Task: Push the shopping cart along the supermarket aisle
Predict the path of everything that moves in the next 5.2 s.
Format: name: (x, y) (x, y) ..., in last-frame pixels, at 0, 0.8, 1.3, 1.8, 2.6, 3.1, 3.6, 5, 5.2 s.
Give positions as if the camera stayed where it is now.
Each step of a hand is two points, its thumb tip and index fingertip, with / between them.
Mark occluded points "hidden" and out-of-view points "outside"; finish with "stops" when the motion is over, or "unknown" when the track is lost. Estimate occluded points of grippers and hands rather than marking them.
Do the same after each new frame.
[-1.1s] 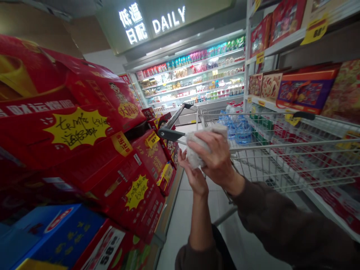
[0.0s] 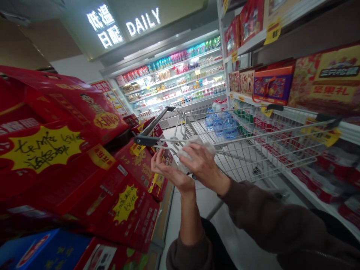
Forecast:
white cloth: (194, 151) (216, 148) (238, 140) (241, 142) (263, 137) (212, 151) (218, 171) (225, 177) (225, 161)
left hand: (162, 169)/(163, 150) (210, 143)/(212, 140) (212, 142)/(213, 147) (208, 143)/(209, 146) (196, 138)/(195, 146) (196, 140)/(196, 148) (197, 140)/(197, 147) stops
right hand: (190, 161)/(181, 159) (217, 149)/(214, 143) (241, 144)/(236, 136) (243, 146)/(238, 138) (263, 143)/(260, 133) (199, 158)/(195, 148) (220, 177)/(212, 167) (228, 182)/(220, 173) (219, 170)/(214, 169)

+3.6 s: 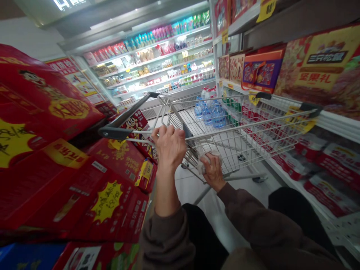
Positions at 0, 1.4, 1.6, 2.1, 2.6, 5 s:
white cloth: (206, 164) (212, 168) (213, 153) (260, 133) (275, 129) outside
left hand: (182, 131)/(182, 140) (184, 133)/(183, 141) (184, 133)/(182, 141) (174, 133)/(178, 139) (186, 129)/(183, 133) outside
right hand: (207, 168)/(200, 159) (215, 173)/(207, 164) (206, 162)/(201, 161) (262, 135)/(260, 127) (278, 133)/(274, 123) outside

